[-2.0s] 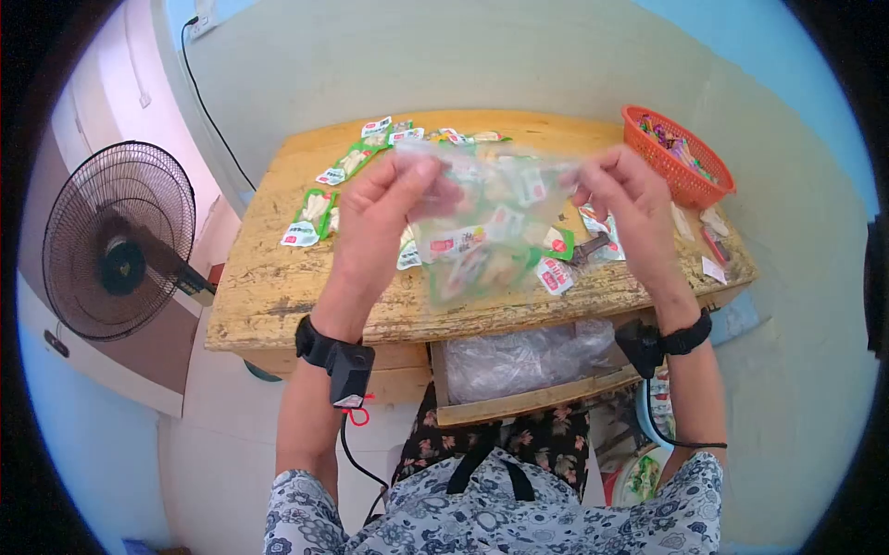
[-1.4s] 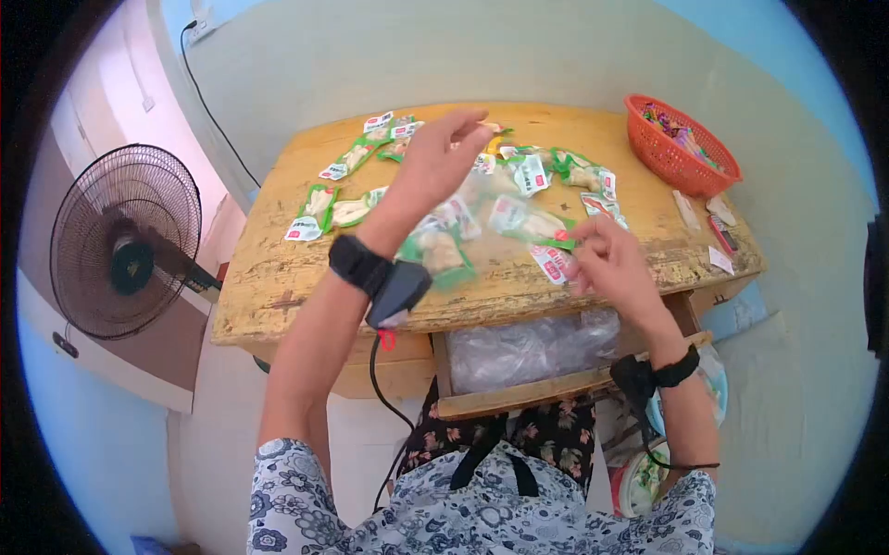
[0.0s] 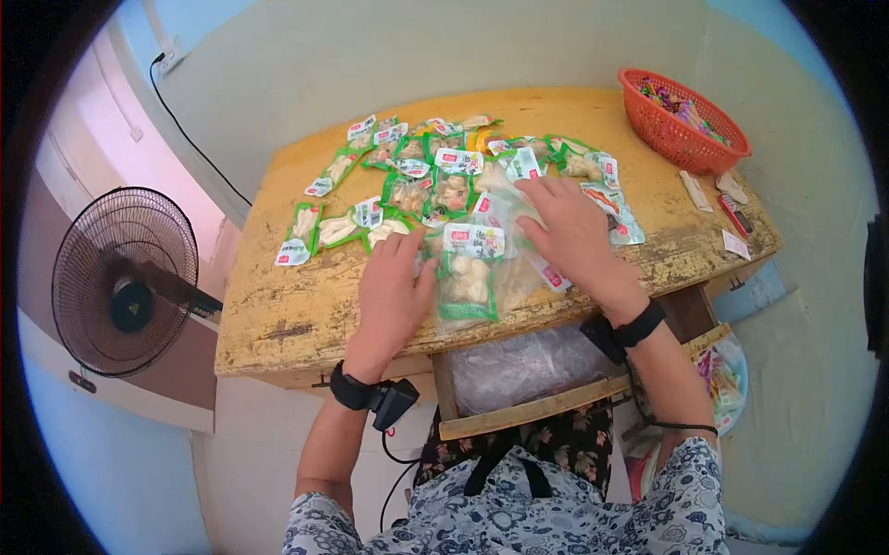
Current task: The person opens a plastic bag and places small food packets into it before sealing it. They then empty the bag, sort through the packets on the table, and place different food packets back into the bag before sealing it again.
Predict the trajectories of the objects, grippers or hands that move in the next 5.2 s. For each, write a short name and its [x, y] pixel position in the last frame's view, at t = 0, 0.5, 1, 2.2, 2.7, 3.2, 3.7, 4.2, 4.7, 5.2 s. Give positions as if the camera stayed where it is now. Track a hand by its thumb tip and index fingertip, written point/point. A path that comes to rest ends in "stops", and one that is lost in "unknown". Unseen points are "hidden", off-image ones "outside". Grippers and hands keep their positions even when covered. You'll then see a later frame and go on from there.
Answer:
clear zip bag: [483, 253] [492, 255] [505, 276] [485, 276] [489, 278] [508, 290] [517, 297] [485, 291] [492, 287] [492, 287]
green snack packet with white label: [469, 273] [470, 268] [477, 266] [453, 273] [460, 272] [489, 292] [495, 305] [475, 307] [460, 307] [460, 307]
green snack packet with white label: hidden hidden hidden hidden hidden [486, 254] [500, 263] [471, 263] stops
left hand: [427, 262]/[421, 232] [458, 286]/[455, 250] [437, 311]/[441, 282] [539, 347]/[545, 323] [451, 332]/[435, 279] [453, 317]/[440, 259] [481, 239]/[467, 231] [431, 239]/[418, 242] [353, 236]/[347, 235] [394, 185]/[381, 197]
right hand: [526, 211]/[526, 191] [544, 240]/[558, 238] [571, 284]/[575, 282] [510, 278]/[516, 260] [502, 268]/[516, 274] [533, 314]/[550, 317] [538, 319]/[536, 300] [525, 319]/[523, 303] [598, 338]/[590, 326] [593, 343]/[586, 328]

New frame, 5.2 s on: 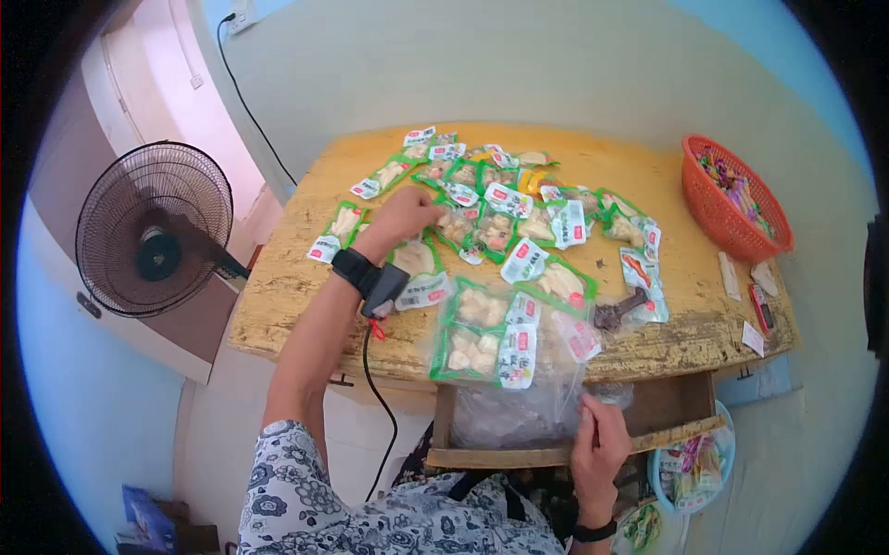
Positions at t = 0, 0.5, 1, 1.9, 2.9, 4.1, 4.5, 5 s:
clear zip bag: [503, 344] [503, 344] [503, 344] [513, 337] [502, 324] [534, 338] [523, 339] [523, 339]
green snack packet with white label: [457, 219] [482, 191] [600, 389] [613, 372] [507, 307] stops
green snack packet with white label: [499, 223] [499, 223] [499, 223] [499, 223] [499, 223] [499, 223] [506, 226] [501, 200]
left hand: [440, 209]/[425, 216] [416, 164]/[429, 163] [546, 373]/[580, 374] [572, 369]/[571, 363] [566, 372]/[567, 361] [515, 271]/[509, 258] [520, 262]/[489, 238] [487, 206]/[496, 199]
right hand: [591, 412]/[588, 398] [617, 413]/[613, 398] [624, 393]/[607, 377] [633, 388]/[625, 377] [534, 333]/[528, 312] [600, 377]/[594, 362] [614, 395]/[606, 385] [649, 396]/[645, 386]

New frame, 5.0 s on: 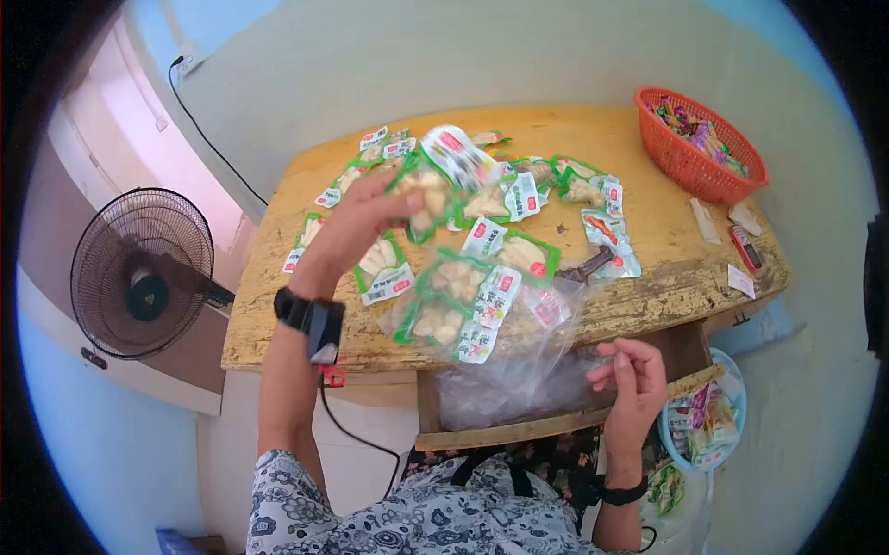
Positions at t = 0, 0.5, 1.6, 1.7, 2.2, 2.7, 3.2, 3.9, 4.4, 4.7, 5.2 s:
clear zip bag: [479, 312] [479, 312] [481, 315] [485, 313] [479, 319] [492, 325] [498, 322] [457, 264] [436, 235] [474, 245] [507, 267]
green snack packet with white label: [469, 284] [469, 284] [469, 284] [469, 284] [469, 284] [463, 292] [462, 286] [428, 264] [408, 271] [435, 279] [457, 294]
green snack packet with white label: [438, 183] [572, 422] [561, 351] [550, 340] [462, 331] [458, 335] [463, 333] [456, 301] [448, 288] [483, 296] [519, 309]
left hand: [418, 191]/[431, 183] [536, 422]/[544, 384] [542, 374]/[540, 368] [542, 377]/[540, 369] [539, 386]/[543, 369] [441, 336]/[404, 285] [456, 337]/[435, 296] [446, 350]/[408, 293] [411, 321]/[327, 248] [438, 310]/[377, 217] [474, 314]/[465, 274]
right hand: [625, 354]/[619, 344] [592, 420]/[594, 408] [582, 357]/[583, 353] [574, 347]/[574, 339] [500, 339]/[492, 320] [508, 330]/[508, 320] [594, 355]/[593, 336] [481, 236]/[473, 195] [451, 194]/[401, 160] [501, 203]/[454, 174] [560, 259]/[588, 172]

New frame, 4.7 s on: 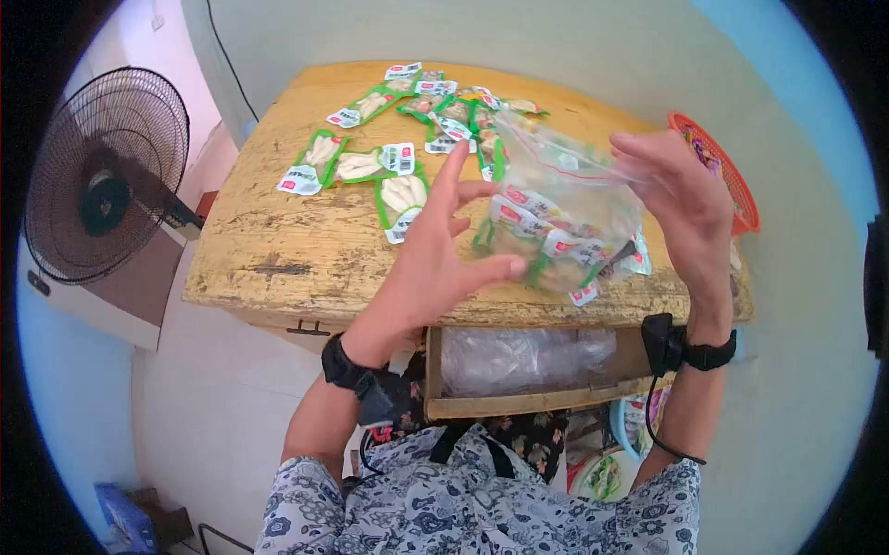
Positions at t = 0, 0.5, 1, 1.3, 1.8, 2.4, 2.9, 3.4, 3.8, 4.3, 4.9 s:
clear zip bag: [558, 208] [581, 240] [560, 254] [558, 214] [585, 215] [587, 208] [597, 222] [589, 206] [590, 204] [589, 211] [577, 212]
green snack packet with white label: [511, 232] [513, 252] [507, 243] [503, 238] [513, 239] [520, 240] [523, 240] [520, 235] [521, 232] [520, 236] [514, 238]
green snack packet with white label: [567, 261] [586, 283] [581, 269] [579, 261] [600, 270] [605, 266] [609, 268] [604, 262] [604, 260] [601, 262] [593, 264]
left hand: [525, 265]/[462, 147] [543, 277]/[531, 234] [509, 254]/[511, 225] [525, 209]/[524, 183] [536, 131]/[539, 124] [558, 116]/[546, 101] [678, 169]/[664, 146] [518, 104]/[496, 95] [539, 126]/[549, 130] [520, 129]/[534, 136] [522, 123]/[541, 126]
right hand: [637, 183]/[619, 140] [655, 246]/[683, 181] [587, 270]/[586, 236] [590, 249]/[586, 228] [673, 183]/[656, 173] [686, 170]/[672, 162] [683, 174]/[678, 166] [684, 173]/[677, 165] [696, 172]/[685, 164] [691, 185]/[679, 176] [681, 193]/[666, 179]

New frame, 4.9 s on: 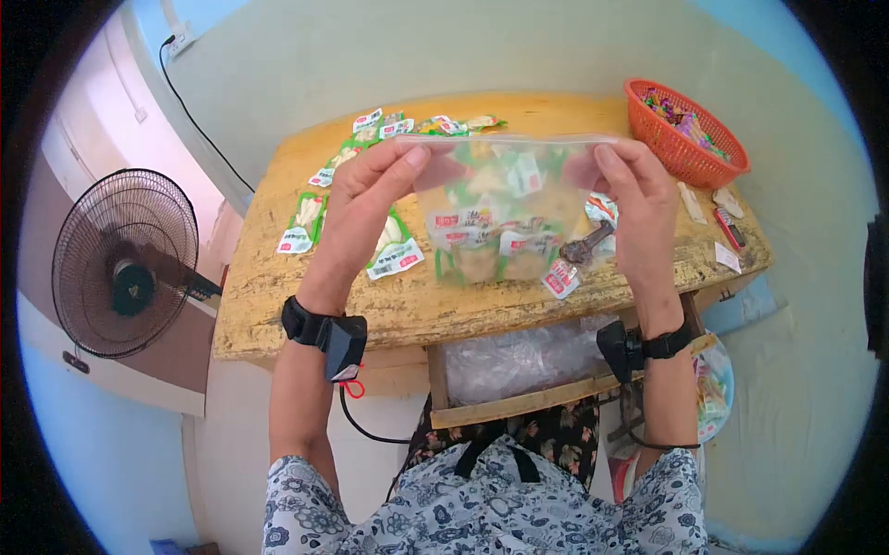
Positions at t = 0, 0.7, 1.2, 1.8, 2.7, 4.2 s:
clear zip bag: [497, 211] [506, 199] [460, 195] [481, 219] [474, 231] [486, 252]
green snack packet with white label: [467, 250] [467, 237] [442, 247] [446, 252] [439, 269] [447, 274]
green snack packet with white label: [528, 254] [531, 245] [505, 225] [516, 253] [503, 261] [511, 267]
left hand: [419, 151]/[446, 146] [422, 223]/[420, 198] [477, 284]/[452, 235] [462, 293]/[438, 240] [440, 252]/[437, 217] [456, 298]/[441, 256]
right hand: [602, 156]/[586, 149] [511, 259]/[524, 211] [485, 238]/[503, 205] [496, 280]/[498, 233] [527, 212]/[519, 210] [542, 200]/[556, 201]

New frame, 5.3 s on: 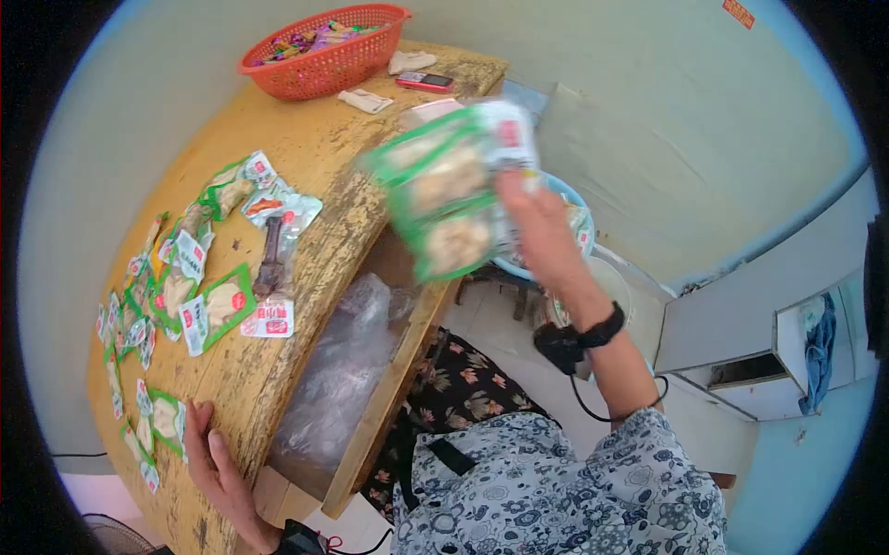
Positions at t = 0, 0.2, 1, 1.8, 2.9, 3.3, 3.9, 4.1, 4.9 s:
clear zip bag: [451, 187] [580, 189] [549, 215] hidden [528, 244] stops
green snack packet with white label: [444, 166] [590, 165] hidden hidden hidden hidden hidden hidden hidden
green snack packet with white label: [465, 239] [569, 207] hidden hidden hidden hidden hidden hidden hidden
clear zip bag: hidden hidden hidden [324, 394] [324, 372] [259, 385] [290, 396] [287, 390] [219, 516]
crumpled thin plastic bag: [361, 308] [361, 308] [361, 308] [361, 308] [409, 358] [373, 394] hidden hidden [244, 464]
left hand: [210, 435]/[189, 404] [208, 434]/[188, 403] [218, 411]/[192, 391] [214, 428]/[188, 401] [267, 457]/[218, 427] [266, 417]/[268, 410] [226, 435]/[238, 422] [239, 432]/[249, 419] [281, 518]/[259, 519]
right hand: [501, 181]/[480, 190] [610, 188]/[591, 183] [554, 214]/[551, 221] [502, 214]/[497, 209] [365, 318]/[362, 301] [325, 373]/[316, 292] [422, 273]/[422, 246] [360, 384]/[333, 345] [183, 497]/[188, 507]

